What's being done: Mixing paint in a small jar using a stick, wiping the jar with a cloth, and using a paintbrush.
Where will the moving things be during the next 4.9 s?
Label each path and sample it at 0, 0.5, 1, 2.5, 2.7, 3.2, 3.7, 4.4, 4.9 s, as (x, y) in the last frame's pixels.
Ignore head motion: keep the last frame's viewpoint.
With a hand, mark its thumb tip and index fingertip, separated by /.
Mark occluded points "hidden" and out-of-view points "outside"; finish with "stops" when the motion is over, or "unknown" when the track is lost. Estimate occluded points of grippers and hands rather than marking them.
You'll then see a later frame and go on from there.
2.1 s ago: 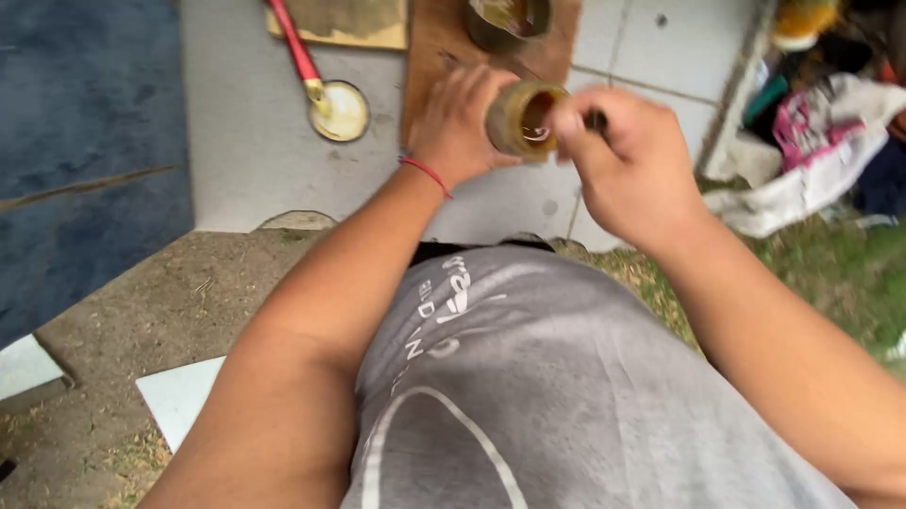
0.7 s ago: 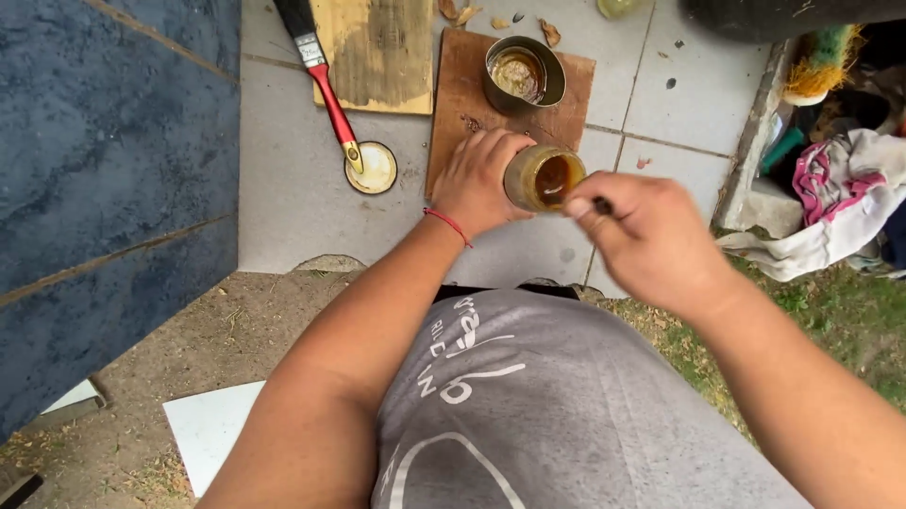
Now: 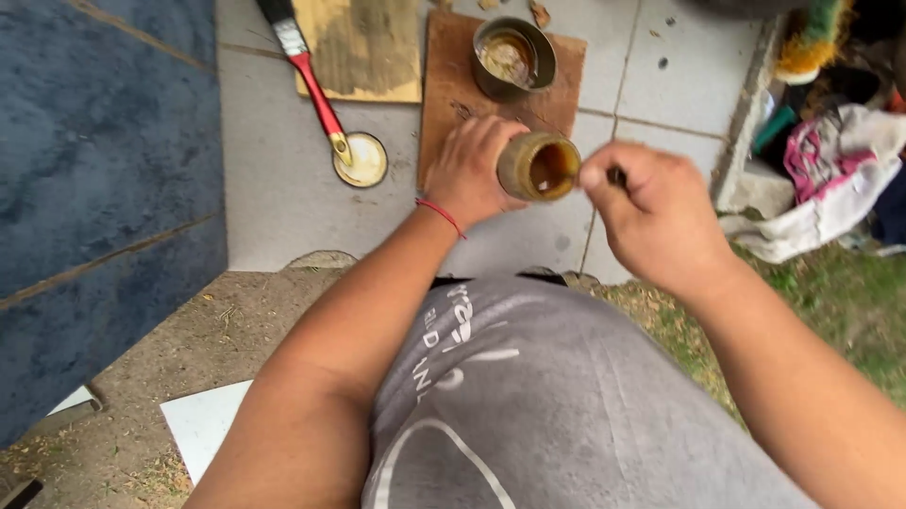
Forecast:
long thin stirring stick: (589, 177) (577, 190) (578, 186) (689, 214) (678, 209) (579, 184) (582, 181) (575, 171) (578, 170)
right hand: (584, 177)/(580, 187) (569, 197)/(573, 219) (577, 186)/(567, 201) (791, 243)/(763, 242) (760, 232)/(737, 237) (569, 184)/(572, 195) (587, 182)/(585, 191) (590, 159)/(581, 176) (587, 168)/(584, 180)

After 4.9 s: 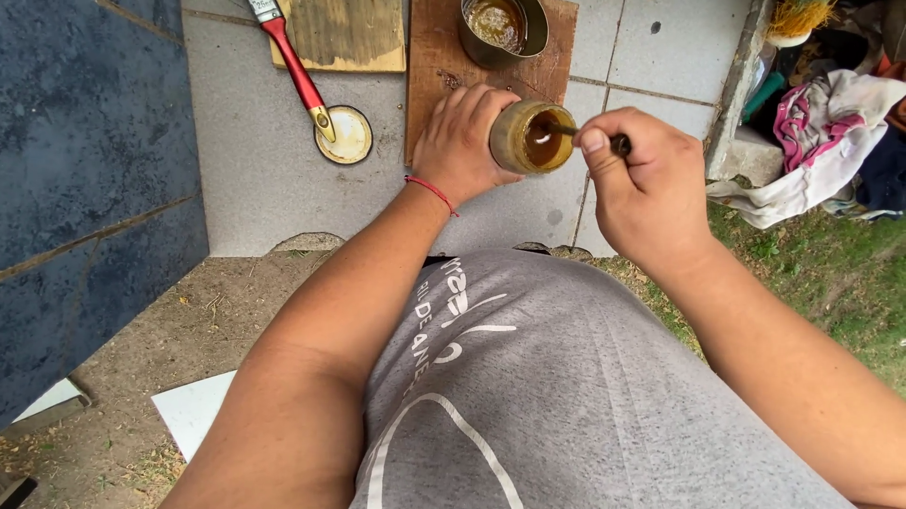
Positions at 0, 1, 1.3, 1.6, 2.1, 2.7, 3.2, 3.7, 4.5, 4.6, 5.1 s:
long thin stirring stick: (575, 133) (567, 167) (579, 139) (577, 149) (584, 145) (576, 156) (582, 153) (579, 143) (577, 149) (579, 143) (583, 141)
right hand: (584, 130)/(581, 144) (577, 170)/(568, 182) (594, 135)/(579, 155) (589, 142)/(576, 164) (596, 141)/(583, 160) (576, 152)/(565, 165) (586, 147)/(578, 156) (579, 134)/(567, 148) (583, 143)/(575, 159) (576, 134)/(565, 149) (583, 127)/(572, 143)

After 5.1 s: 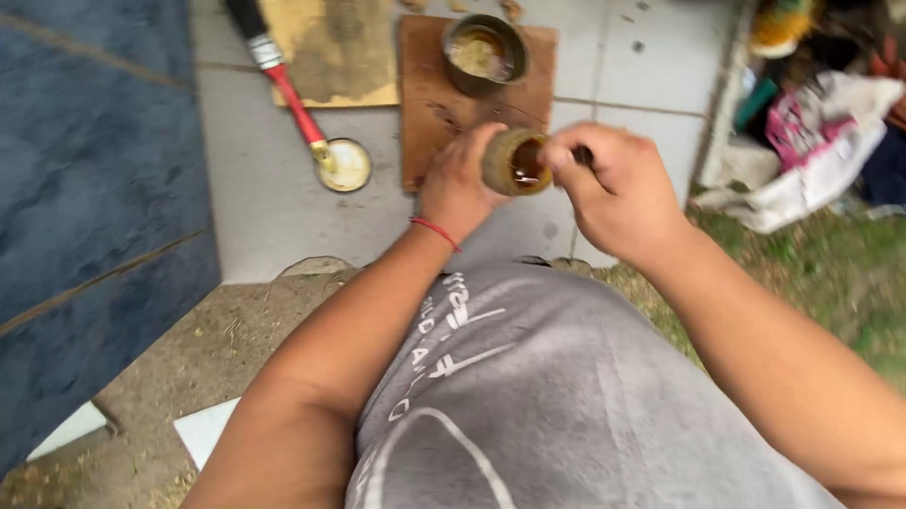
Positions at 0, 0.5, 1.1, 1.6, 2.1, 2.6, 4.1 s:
small glass jar: (515, 161) (515, 159) (515, 159) (516, 158) (519, 158) (518, 158) (564, 181)
long thin stirring stick: (556, 161) (583, 171) (592, 216) (626, 227) (650, 204) (657, 192) (691, 195)
left hand: (516, 186)/(504, 125) (513, 187)/(504, 122) (521, 191)/(501, 127) (520, 192)/(501, 126) (518, 192)/(503, 127) (519, 190)/(502, 127) (564, 222)/(553, 143)
right hand: (556, 148)/(547, 163) (606, 164)/(594, 182) (623, 251)/(607, 245) (690, 274)/(669, 269) (727, 231)/(706, 231) (755, 213)/(731, 211) (707, 221)/(693, 213)

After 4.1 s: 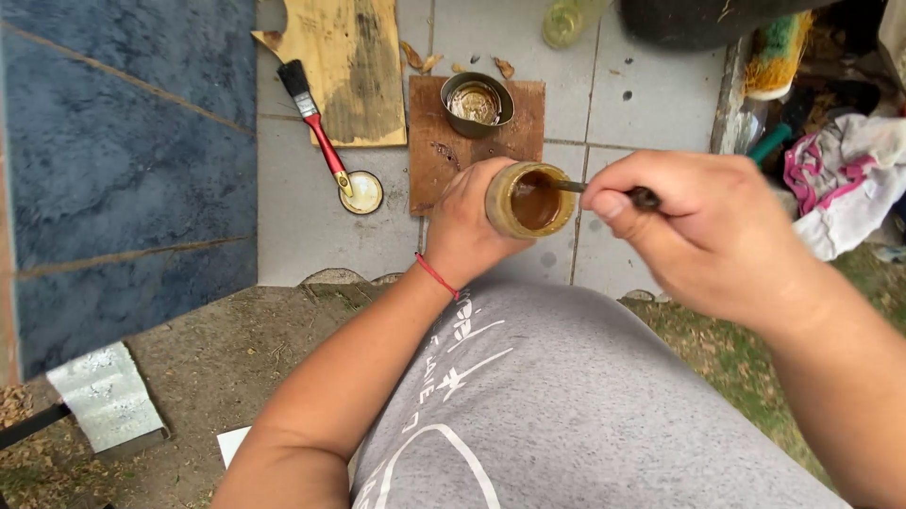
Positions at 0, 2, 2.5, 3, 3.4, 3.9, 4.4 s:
small glass jar: (528, 199) outside outside outside outside outside outside
long thin stirring stick: (583, 188) hidden hidden hidden outside outside (747, 194)
left hand: (532, 236)/(515, 167) outside outside outside outside outside outside

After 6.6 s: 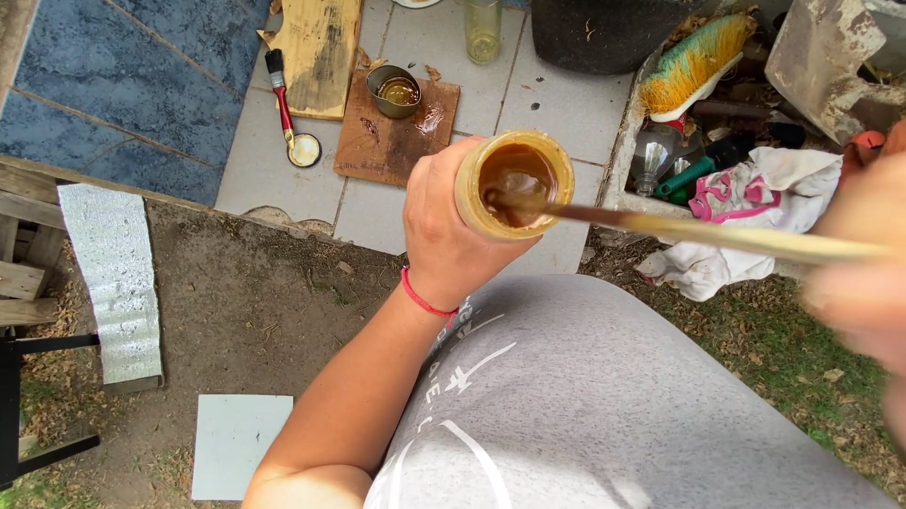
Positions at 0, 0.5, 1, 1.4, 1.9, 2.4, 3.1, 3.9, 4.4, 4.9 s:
small glass jar: (512, 187) (426, 161) (418, 144) stops
long thin stirring stick: hidden (409, 110) (378, 115) (385, 104) (399, 111) (389, 108) (377, 123) (381, 118) (378, 113) (374, 108)
left hand: (553, 201)/(494, 151) (453, 172)/(421, 128) (419, 171)/(418, 120) (417, 171)/(419, 124) (415, 174)/(417, 125) (416, 178)/(418, 128) (412, 179)/(409, 126) stops

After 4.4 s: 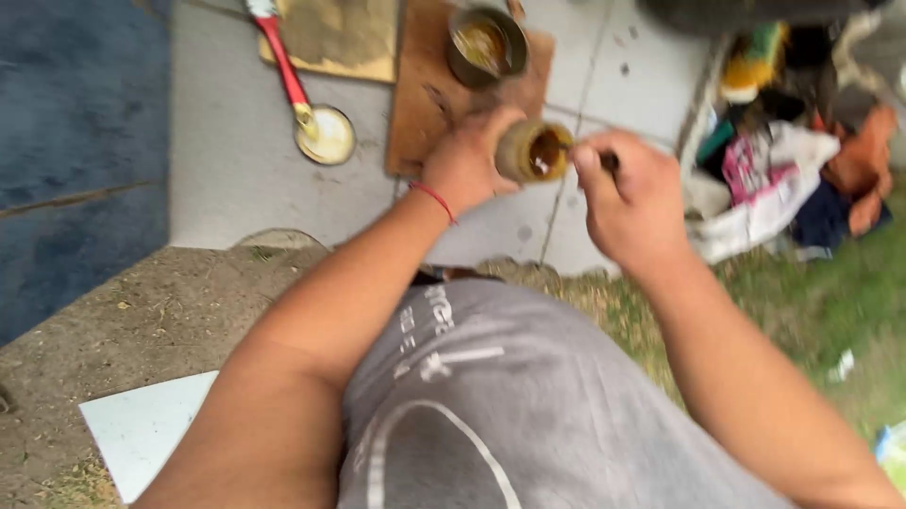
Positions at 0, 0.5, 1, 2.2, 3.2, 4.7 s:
long thin stirring stick: (580, 153) (575, 144) (574, 171) (568, 176) (570, 139) (572, 164)

